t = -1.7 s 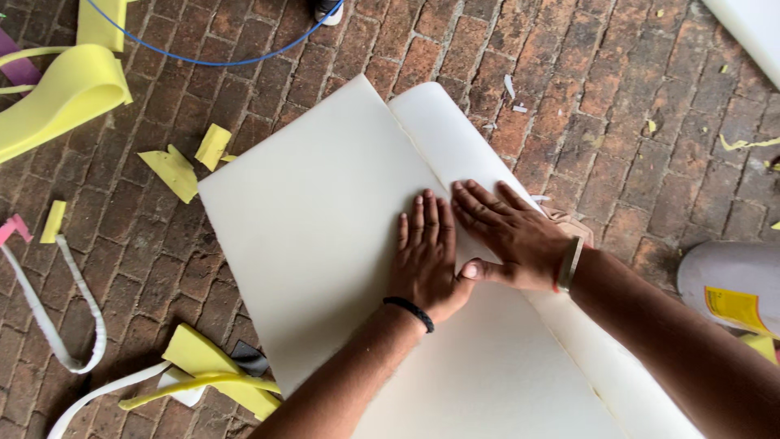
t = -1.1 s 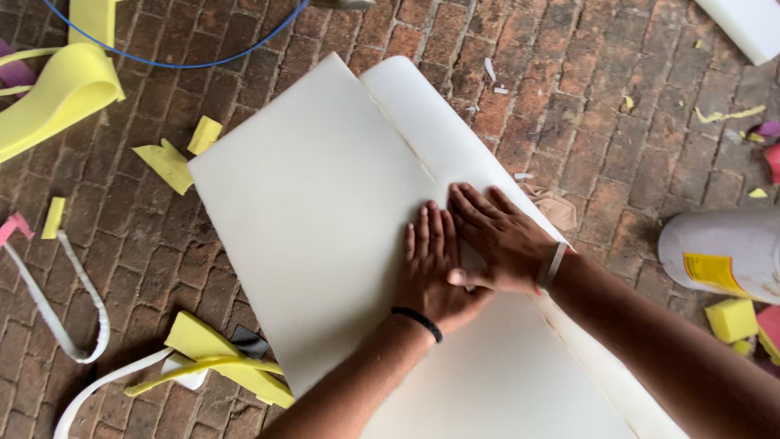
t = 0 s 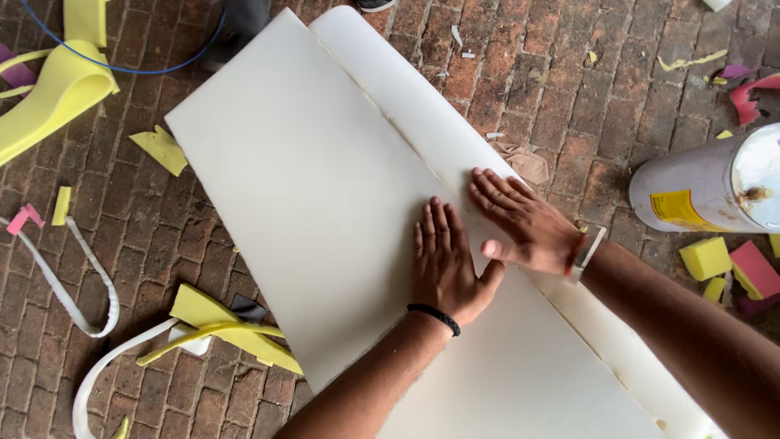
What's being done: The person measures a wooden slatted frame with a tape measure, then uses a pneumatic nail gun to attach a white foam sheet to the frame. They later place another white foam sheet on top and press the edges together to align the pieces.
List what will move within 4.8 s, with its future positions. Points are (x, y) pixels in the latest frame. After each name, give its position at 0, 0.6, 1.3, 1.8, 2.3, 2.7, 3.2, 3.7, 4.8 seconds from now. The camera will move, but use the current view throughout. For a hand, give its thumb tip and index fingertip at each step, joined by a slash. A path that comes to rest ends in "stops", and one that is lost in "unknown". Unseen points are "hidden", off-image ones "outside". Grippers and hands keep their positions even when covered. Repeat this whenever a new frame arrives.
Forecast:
flat white foam sheet: (372, 250) (397, 290) (412, 309) (415, 318) (418, 332) (424, 341) (441, 358) (414, 347) (400, 336)
left hand: (501, 262)/(446, 207) (519, 279)/(460, 216) (589, 381)/(521, 303) (609, 424)/(545, 334) outside/(585, 384) outside/(601, 397) (602, 395)/(620, 399) (558, 357)/(581, 358) (495, 315)/(535, 284)
right hand: (488, 259)/(475, 187) (527, 300)/(510, 219) (584, 389)/(556, 285) (606, 424)/(582, 320) outside/(624, 354) outside/(646, 383) (615, 424)/(635, 420) (583, 396)/(603, 375) (512, 333)/(569, 312)

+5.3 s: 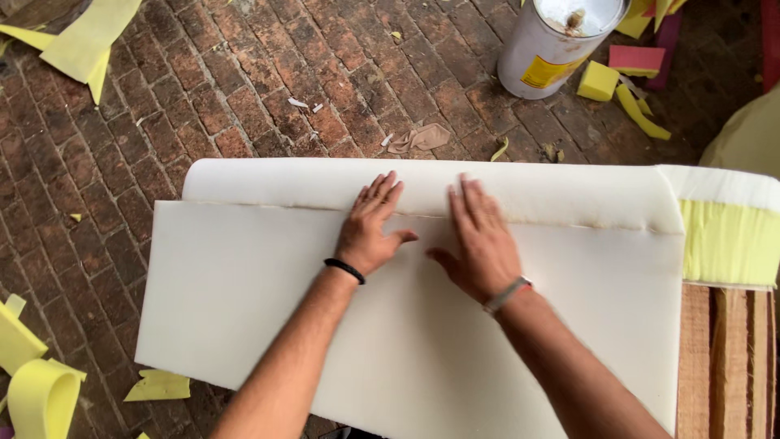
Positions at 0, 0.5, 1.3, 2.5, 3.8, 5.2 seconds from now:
flat white foam sheet: (402, 323) (399, 321) (392, 342) (428, 355) (411, 339) (373, 313)
left hand: (415, 231)/(401, 183) (391, 217)/(377, 178) (413, 245)/(411, 215) (597, 250)/(596, 205) (478, 237)/(481, 205) (320, 227)/(312, 185)
right hand: (433, 247)/(454, 186) (409, 220)/(414, 185) (490, 289)/(501, 268) (698, 254)/(737, 221) (498, 234)/(511, 206) (326, 230)/(331, 190)

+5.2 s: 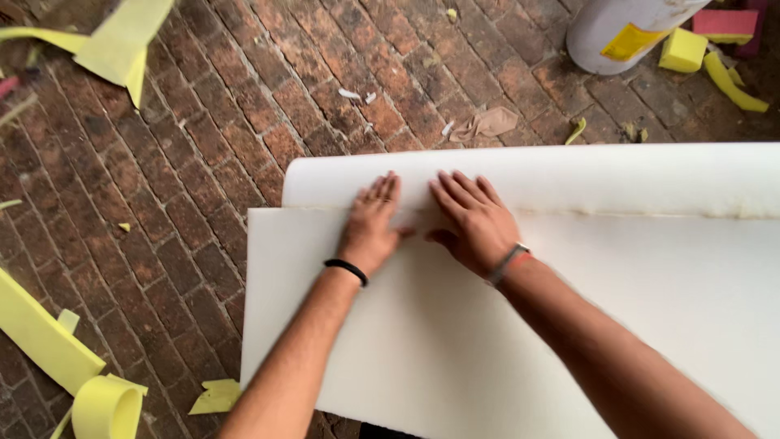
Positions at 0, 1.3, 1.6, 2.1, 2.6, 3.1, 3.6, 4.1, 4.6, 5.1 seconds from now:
flat white foam sheet: (518, 327) (465, 318) (469, 320) (546, 352) (659, 373) (717, 387) (640, 354) (631, 365) (599, 348) (570, 339)
left hand: (415, 227)/(406, 180) (320, 220)/(322, 197) (316, 221)/(314, 199) (448, 275)/(423, 223) outside outside (704, 237)/(740, 217) (745, 235)/(749, 180) (601, 248)/(561, 179) (533, 238)/(486, 182)
right hand: (433, 230)/(436, 184) (332, 220)/(332, 199) (326, 223)/(323, 197) (537, 336)/(586, 298) outside outside (748, 250)/(750, 225) outside (657, 267)/(718, 199) (578, 236)/(632, 172)

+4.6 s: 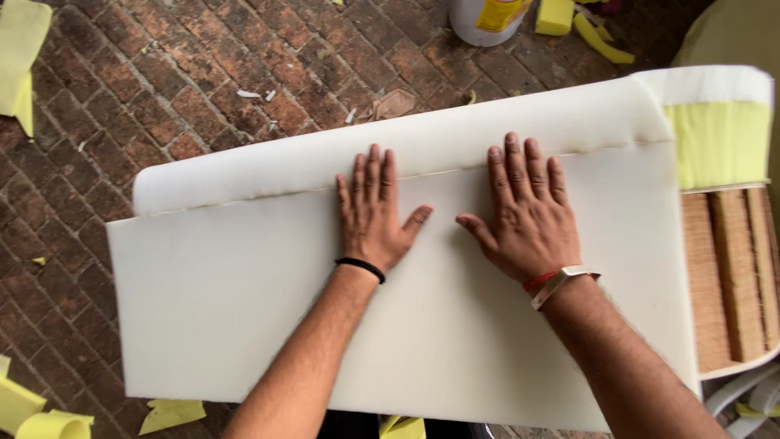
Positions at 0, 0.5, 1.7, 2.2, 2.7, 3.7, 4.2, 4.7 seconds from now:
flat white foam sheet: (390, 293) (395, 289) (365, 287) (364, 285) (358, 287) (343, 283) (350, 284) (362, 285)
left hand: (431, 205)/(385, 146) (379, 206)/(330, 159) (218, 220)/(176, 190) (219, 220)/(173, 189) (246, 242)/(195, 228) (231, 236)/(202, 220) (234, 236)/(204, 220) (239, 235)/(202, 217)
right hand: (461, 214)/(499, 144) (401, 196)/(436, 130) (296, 201)/(295, 158) (296, 197)/(295, 156) (292, 194)/(290, 153) (237, 241)/(212, 206) (235, 240)/(214, 207) (238, 239)/(220, 220)

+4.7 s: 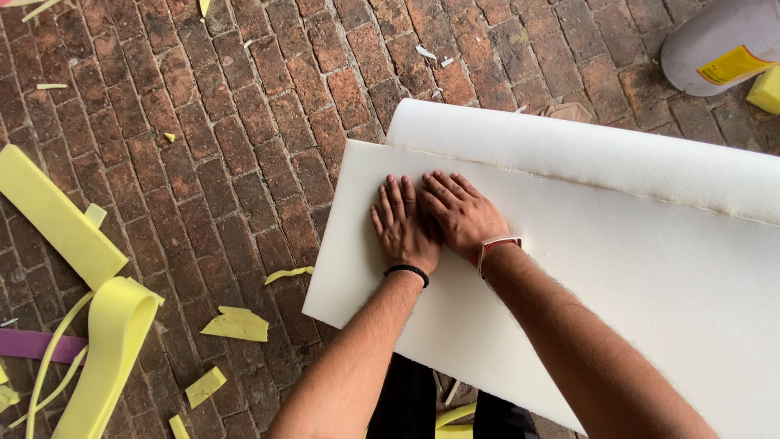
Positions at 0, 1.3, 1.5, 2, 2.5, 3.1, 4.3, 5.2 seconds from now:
flat white foam sheet: (567, 315) (552, 289) (553, 293) (555, 301) (558, 313) (590, 332) (652, 350) (635, 350)
left hand: (430, 208)/(401, 175) (425, 201)/(393, 169) (427, 201)/(395, 170) (420, 160)/(422, 129) (425, 164)/(427, 145) (509, 216)/(521, 184) outside outside
right hand: (437, 213)/(423, 187) (429, 203)/(418, 168) (432, 205)/(421, 169) (436, 165)/(444, 127) (440, 177)/(445, 145) (526, 200)/(532, 175) outside outside

